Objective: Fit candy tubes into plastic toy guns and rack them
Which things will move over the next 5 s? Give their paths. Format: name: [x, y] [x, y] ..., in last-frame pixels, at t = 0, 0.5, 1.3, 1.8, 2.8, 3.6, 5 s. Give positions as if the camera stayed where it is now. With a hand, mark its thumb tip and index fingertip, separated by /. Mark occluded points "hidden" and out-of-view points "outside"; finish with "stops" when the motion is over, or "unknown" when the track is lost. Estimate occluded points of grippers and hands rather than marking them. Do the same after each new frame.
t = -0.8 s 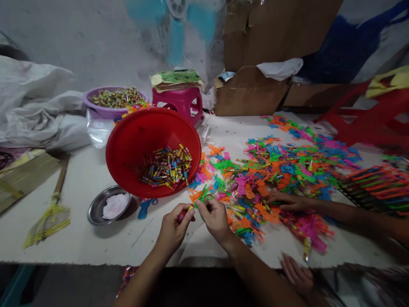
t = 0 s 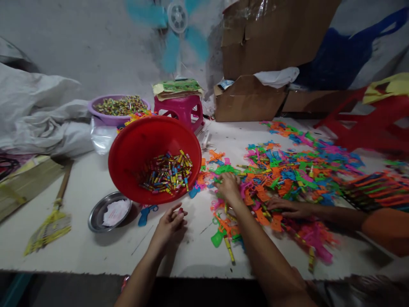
blue toy gun with green trigger: hidden [196, 198] [208, 201] [203, 202] hidden hidden hidden
small bunch of candy tubes: [178, 211] [193, 210] [189, 213] [189, 212] hidden hidden hidden
left hand: [187, 212]/[186, 205] [198, 209]/[199, 205] [192, 211]/[194, 213] [196, 215]/[196, 210] [183, 188]/[177, 178] [174, 187]/[172, 183] [199, 222]/[197, 204]
right hand: [213, 182]/[217, 180] [206, 192]/[207, 202] [201, 208]/[199, 213] [198, 206]/[200, 216] [226, 203]/[228, 192] [199, 203]/[196, 202] [190, 155]/[190, 154]

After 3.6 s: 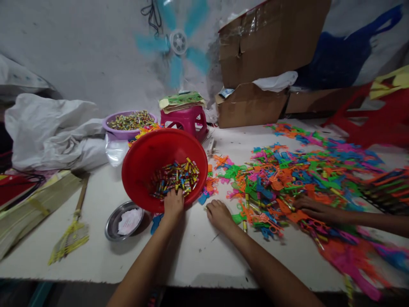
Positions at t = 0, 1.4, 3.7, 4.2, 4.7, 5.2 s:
red plastic basin: [165, 170] [162, 172] hidden hidden hidden outside
pile of candy tubes: [175, 178] [173, 181] [188, 201] stops
left hand: [183, 195]/[182, 191] [211, 230]/[207, 210] [215, 243]/[215, 225] [211, 225]/[208, 219] unknown
right hand: [209, 210]/[206, 209] [197, 163]/[197, 161] unknown

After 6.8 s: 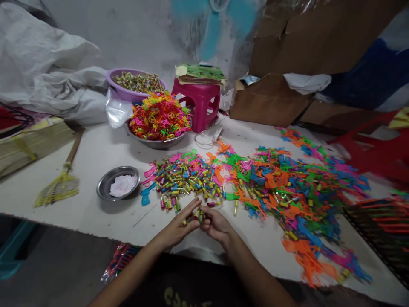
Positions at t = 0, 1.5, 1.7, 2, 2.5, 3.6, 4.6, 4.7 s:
orange toy gun: hidden [222, 171] [219, 172] [218, 187] [203, 203] [243, 191] hidden hidden
handful of candy tubes: [194, 217] [179, 210] [179, 208] [181, 205] [181, 209] [195, 214] [202, 212] [198, 212]
left hand: [200, 223]/[203, 203] [190, 209]/[187, 203] [188, 207]/[187, 205] [190, 204]/[190, 202] [193, 208]/[192, 201] [202, 212]/[204, 205] [203, 209]/[209, 197] [196, 208]/[202, 194]
right hand: [199, 207]/[200, 210] [214, 174]/[215, 173] [216, 170]/[219, 172] [215, 186]/[218, 190] [200, 203]/[204, 215] [244, 197]/[244, 204] [214, 184]/[215, 181] [214, 183]/[215, 179]

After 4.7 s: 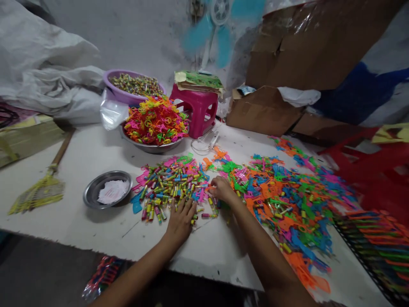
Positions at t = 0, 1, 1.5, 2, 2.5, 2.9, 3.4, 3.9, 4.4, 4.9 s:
orange toy gun with pink trigger: hidden hidden [219, 185] [198, 220] [193, 219] [200, 217] [200, 224] [205, 218] [207, 217] hidden
handful of candy tubes: [192, 221] [189, 225] [192, 225] [177, 209] [171, 208] [182, 213] [184, 214] [187, 216] [185, 218] [184, 215]
left hand: [190, 217]/[197, 202] [186, 226]/[195, 210] [192, 223]/[199, 210] [189, 203]/[191, 202] [185, 203]/[187, 205] [198, 216]/[195, 211] [200, 219]/[203, 236] [195, 213]/[196, 217] [196, 217]/[197, 213] [193, 217]/[194, 213]
right hand: [209, 190]/[211, 186] [209, 189]/[208, 183] [219, 187]/[221, 186] [202, 217]/[205, 212] [204, 214]/[199, 210] [206, 205]/[208, 209] [209, 217]/[205, 213] [209, 207]/[211, 212] [211, 207]/[212, 212] [252, 196]/[260, 197]

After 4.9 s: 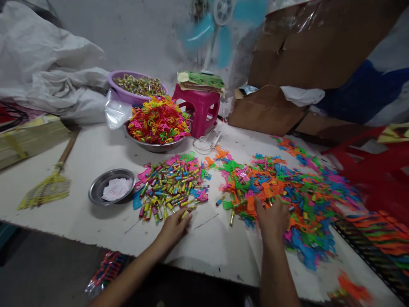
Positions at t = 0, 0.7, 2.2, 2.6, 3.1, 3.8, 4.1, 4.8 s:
blue toy gun with pink trigger: hidden [204, 202] [208, 208] [213, 211] hidden hidden hidden hidden
handful of candy tubes: [185, 212] [185, 206] [190, 210] [201, 220] [188, 210] [191, 217] [184, 213] [188, 223]
left hand: [194, 215]/[196, 211] [194, 204]/[195, 201] [197, 212]/[198, 211] [206, 224]/[210, 215] [190, 213]/[194, 207] [192, 206]/[201, 212] [194, 219]/[195, 214] [189, 222]/[189, 221]
right hand: [253, 195]/[261, 196] [211, 196]/[214, 201] [203, 206]/[204, 217] [209, 209]/[206, 217] [212, 208]/[207, 192] [187, 228]/[189, 199] [197, 209]/[186, 196] [246, 194]/[244, 189]

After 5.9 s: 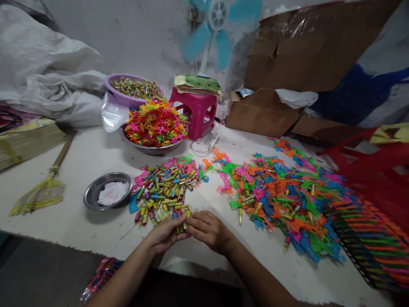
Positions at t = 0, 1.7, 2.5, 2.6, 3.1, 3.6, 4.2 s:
handful of candy tubes: [181, 222] [181, 224] [190, 213] [187, 214] [174, 214] stops
right hand: [192, 234]/[186, 230] [197, 223]/[188, 217] [197, 213]/[195, 203] [197, 215]/[192, 209] [218, 157]/[223, 154] [198, 181]/[201, 173] [239, 216]/[233, 204]

